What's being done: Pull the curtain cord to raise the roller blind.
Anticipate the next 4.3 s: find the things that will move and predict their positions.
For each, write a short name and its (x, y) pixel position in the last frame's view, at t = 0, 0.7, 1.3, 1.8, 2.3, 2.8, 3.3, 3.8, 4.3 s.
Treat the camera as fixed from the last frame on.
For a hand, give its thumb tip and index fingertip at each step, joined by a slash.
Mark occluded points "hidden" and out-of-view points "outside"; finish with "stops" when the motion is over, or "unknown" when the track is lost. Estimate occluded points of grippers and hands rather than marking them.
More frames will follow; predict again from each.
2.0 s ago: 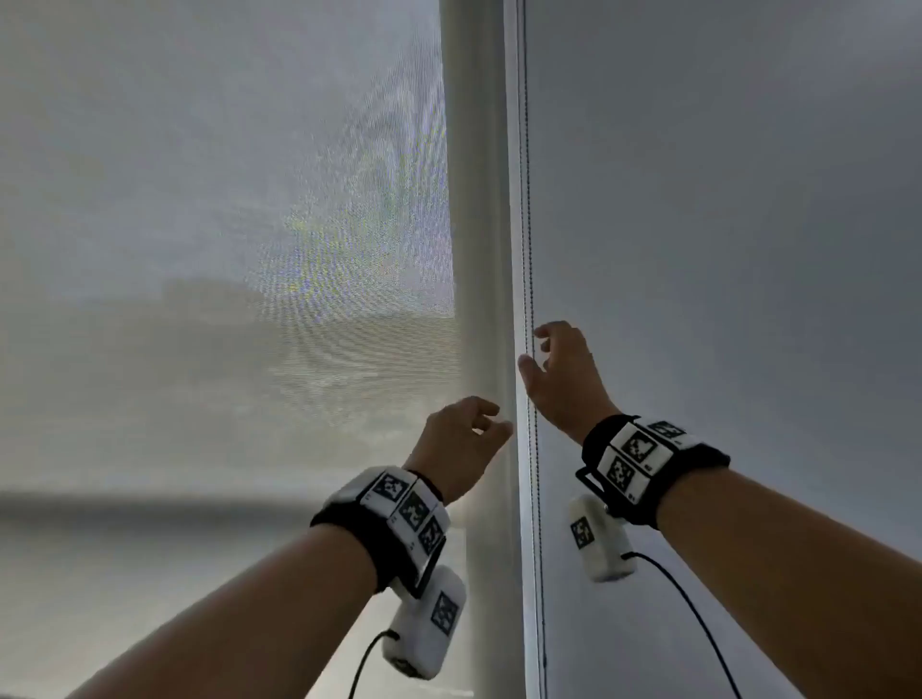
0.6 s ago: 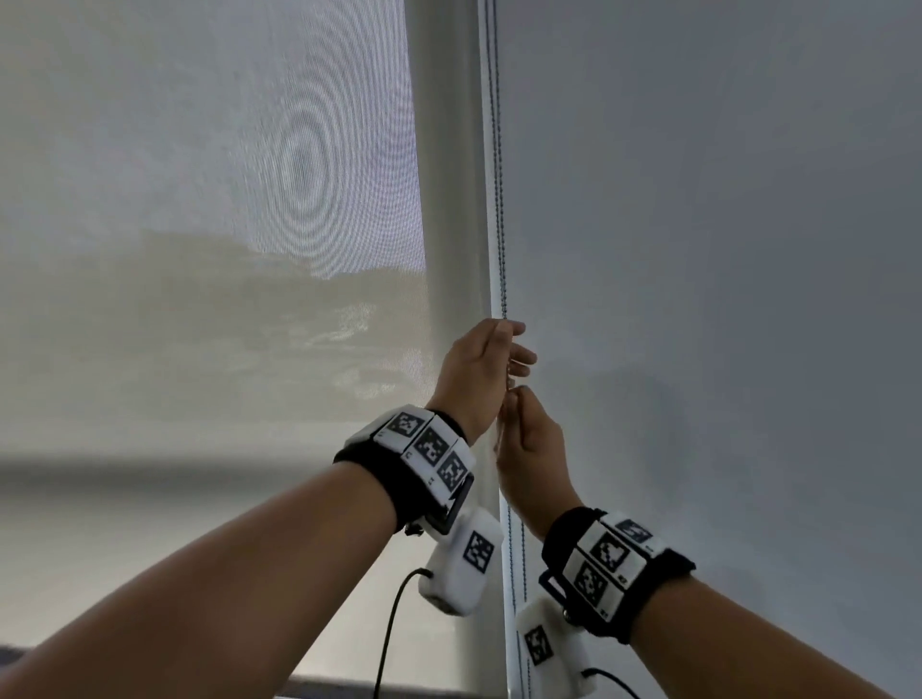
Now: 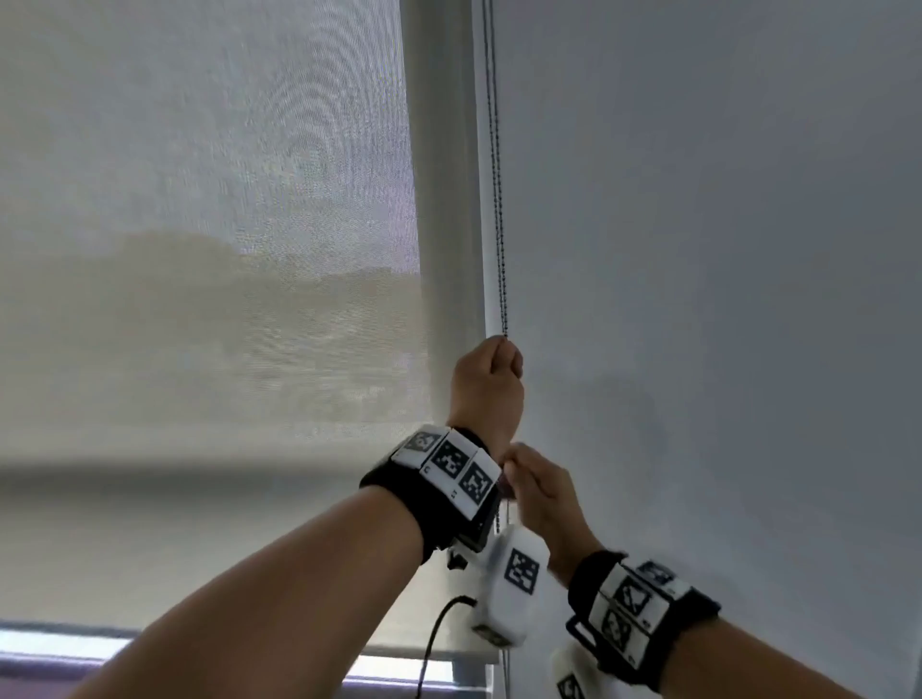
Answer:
beaded curtain cord: (504, 334) (505, 394) (492, 354) (503, 370) (501, 381) (517, 374) (483, 376) (501, 375) (498, 393)
beige roller blind: (242, 320) (230, 296) (218, 276) (211, 250) (201, 224) (202, 204) (191, 138) (196, 126) (182, 80)
left hand: (497, 368)/(515, 376) (520, 477)/(514, 488) (494, 358)/(527, 365) (499, 410)/(515, 411) (529, 475)/(526, 478) (521, 501)/(527, 488) (481, 391)/(513, 401) (498, 456)/(524, 447) (534, 549)/(528, 562)
right hand: (513, 464)/(501, 486) (499, 271)/(482, 307) (489, 418)/(467, 446) (510, 449)/(496, 460) (503, 215)/(465, 227) (512, 306)/(506, 352) (474, 494)/(477, 531) (514, 356)/(472, 341) (496, 227)/(462, 243)

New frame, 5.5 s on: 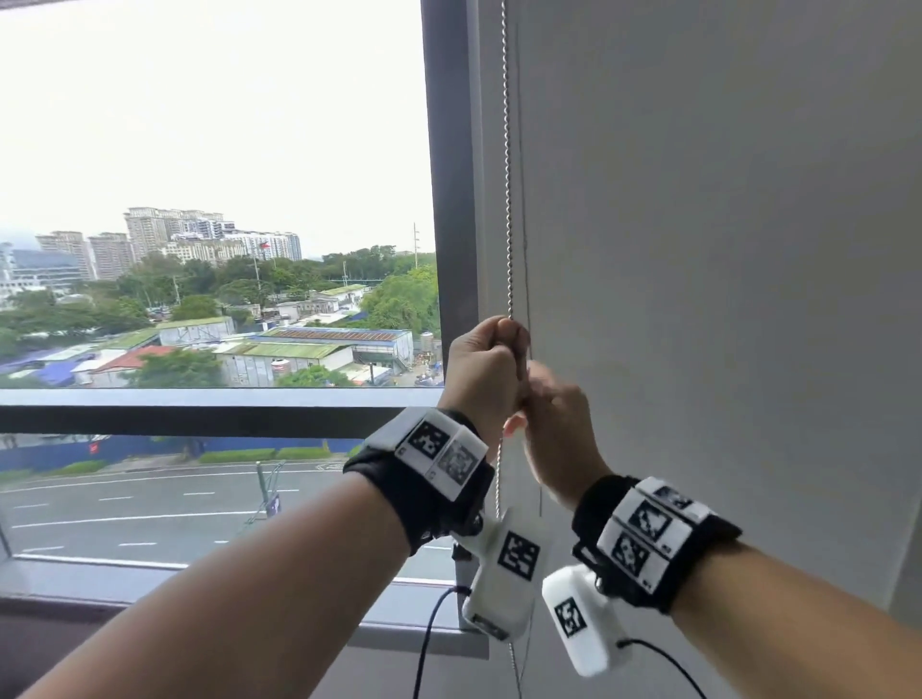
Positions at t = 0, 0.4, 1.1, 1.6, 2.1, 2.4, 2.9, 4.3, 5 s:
beaded curtain cord: (510, 317) (510, 357) (515, 336) (508, 354) (495, 363) (507, 374) (509, 354) (520, 396) (501, 369)
left hand: (502, 364)/(522, 354) (507, 433)/(530, 436) (486, 332)/(513, 334) (500, 374)/(522, 381) (489, 444)/(500, 448) (510, 465)/(528, 464) (493, 343)/(520, 352) (486, 429)/(512, 432) (510, 346)/(519, 354)
right hand: (518, 380)/(507, 414) (523, 179)/(488, 186) (515, 342)/(499, 369) (510, 454)/(500, 486) (500, 240)/(473, 251) (506, 232)/(488, 251) (506, 379)/(484, 390) (520, 307)/(506, 331) (505, 394)/(493, 418)

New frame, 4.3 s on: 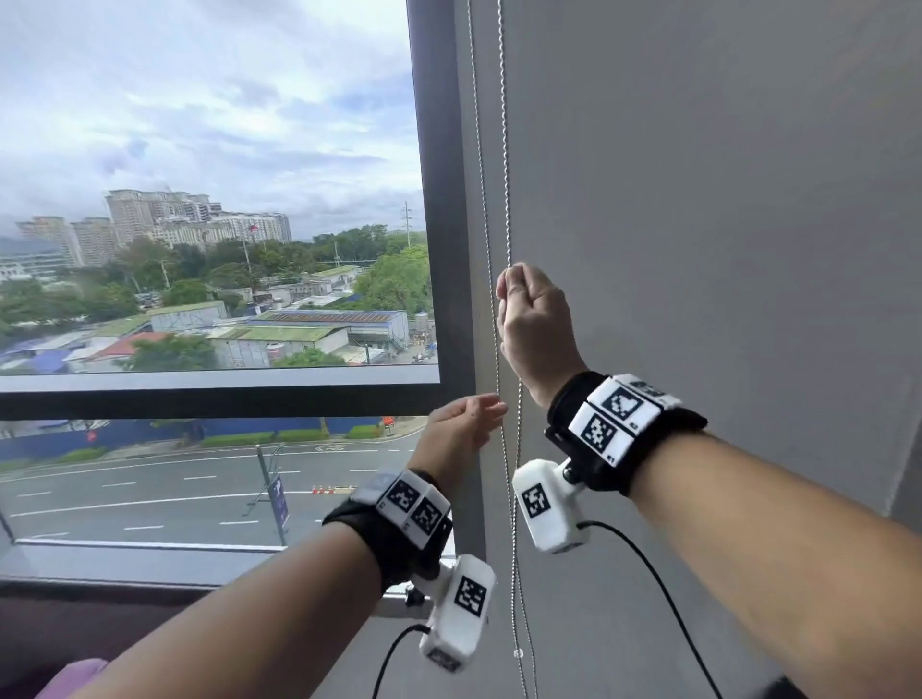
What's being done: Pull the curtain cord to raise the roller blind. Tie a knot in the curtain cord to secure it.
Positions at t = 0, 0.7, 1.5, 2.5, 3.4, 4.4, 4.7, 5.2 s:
beaded curtain cord: (513, 368) (494, 341) (507, 295) (485, 300) (476, 293) (481, 286) (466, 282) (485, 288)
left hand: (480, 402)/(506, 404) (502, 318)/(512, 325) (471, 332)/(470, 320) (485, 328)/(500, 343) (485, 308)/(479, 322) (490, 296)/(501, 307) (450, 296)/(472, 298) (444, 310)/(465, 293)
right hand: (511, 278)/(498, 302) (499, 367)/(487, 391) (491, 309)/(495, 296) (507, 289)/(491, 293) (473, 299)/(476, 306) (474, 285)/(478, 292) (462, 284)/(465, 302) (474, 308)/(487, 303)

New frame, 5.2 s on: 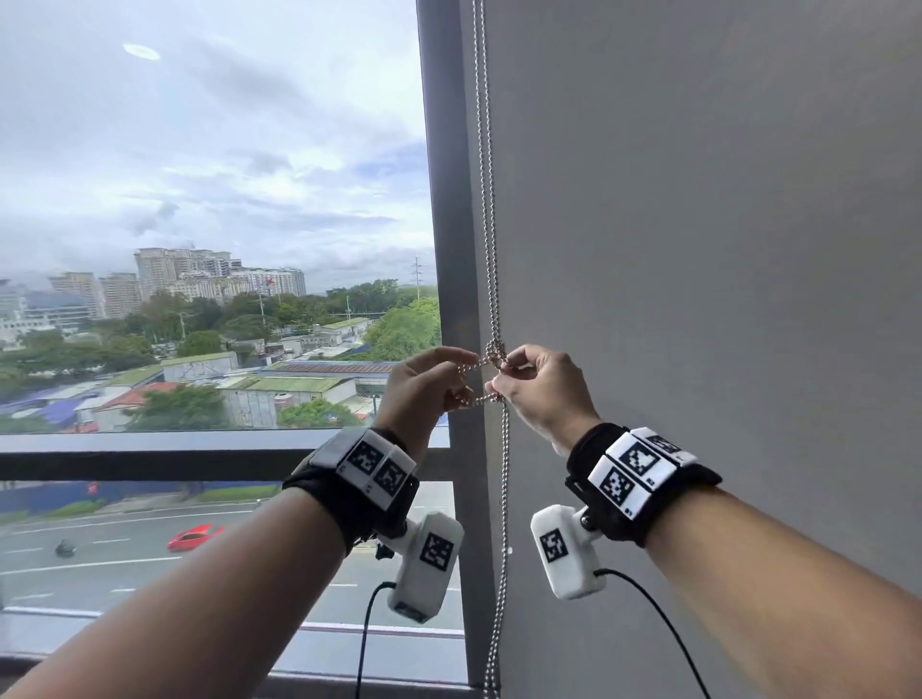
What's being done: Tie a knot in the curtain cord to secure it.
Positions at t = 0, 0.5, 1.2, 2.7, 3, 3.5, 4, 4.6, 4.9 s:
beaded curtain cord: (496, 360) (509, 363) (520, 359) (546, 360) (517, 370) (511, 374) (506, 386) (520, 379) (541, 372)
left hand: (456, 382)/(477, 365) (464, 382)/(458, 389) (481, 430)/(460, 457) (477, 516)/(485, 525) (522, 440)/(523, 434) (502, 416)/(515, 437) (508, 432)/(518, 449) (517, 537)/(517, 546) (480, 551)/(481, 564)
right hand: (485, 380)/(497, 374) (494, 386)/(509, 378) (522, 383)/(529, 368) (547, 364)/(548, 374) (518, 389)/(521, 400) (508, 351)/(508, 340) (494, 373)/(502, 358) (511, 331)/(511, 344) (539, 329)/(535, 340)

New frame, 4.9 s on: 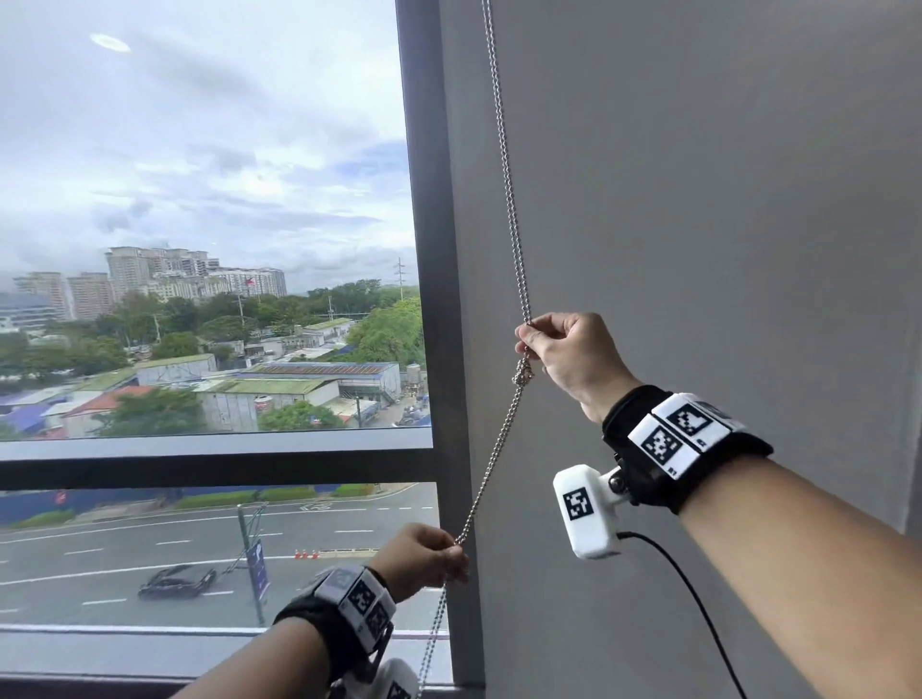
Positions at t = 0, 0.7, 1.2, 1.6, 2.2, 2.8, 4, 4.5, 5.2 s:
beaded curtain cord: (523, 372) (480, 362) (466, 353) (464, 352) (472, 358) (466, 364) (489, 371) (495, 369) (478, 389)
left hand: (463, 551)/(465, 564) (482, 330)/(498, 337) (458, 317)/(478, 308) (469, 329)/(473, 307) (484, 334)/(463, 318) (476, 355)/(466, 351) (463, 423)/(444, 452) (450, 452)/(449, 468) (461, 381)/(465, 396)
right hand: (520, 328)/(517, 340) (487, 340)/(471, 337) (483, 338)/(482, 352) (485, 319)/(485, 330) (465, 324)/(468, 325) (465, 334)/(454, 339) (498, 358)/(502, 371) (504, 366)/(503, 380) (467, 377)/(468, 403)

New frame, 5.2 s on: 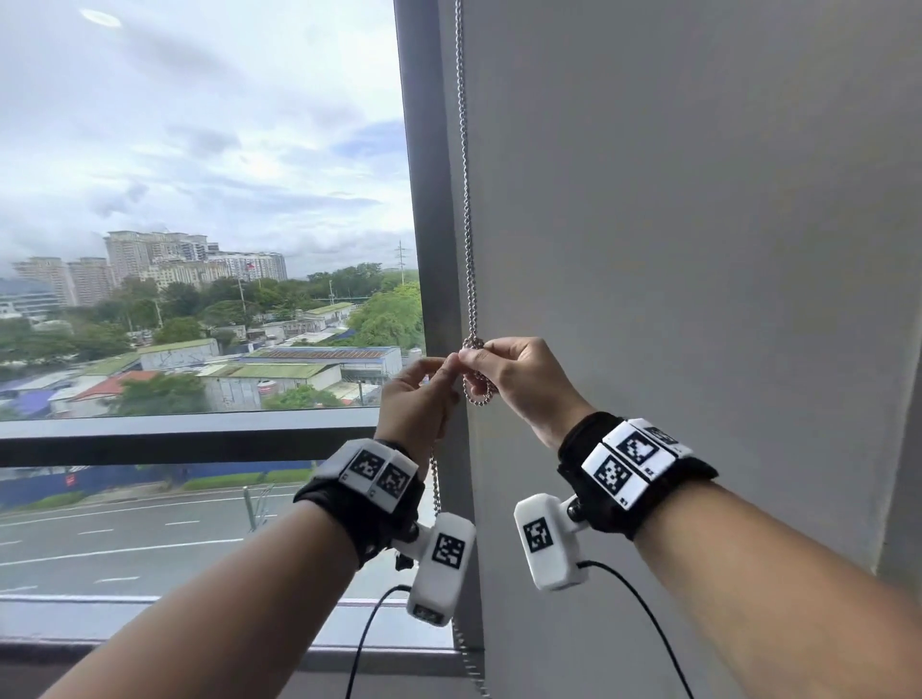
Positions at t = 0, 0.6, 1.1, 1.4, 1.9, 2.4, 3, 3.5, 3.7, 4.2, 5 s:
beaded curtain cord: (474, 363) (472, 366) (472, 370) (482, 377) (476, 376) (495, 373) (485, 362) (472, 350) (466, 348) (460, 347) (474, 368)
left hand: (458, 355)/(462, 370) (464, 391)/(475, 405) (471, 394)/(478, 409) (473, 394)/(479, 382) (481, 410)/(492, 399) (468, 518)/(461, 529) (454, 323)/(478, 335) (482, 294)/(497, 308) (464, 307)/(482, 309) (474, 332)/(443, 317) (470, 362)/(447, 345)
right hand: (463, 351)/(465, 377) (475, 372)/(484, 367) (459, 374)/(473, 368) (472, 354)/(474, 373) (468, 329)/(463, 343) (491, 330)/(483, 343) (494, 329)/(486, 339) (478, 331)/(463, 355) (486, 336)/(479, 351) (477, 314)/(478, 310) (455, 358)/(463, 339)

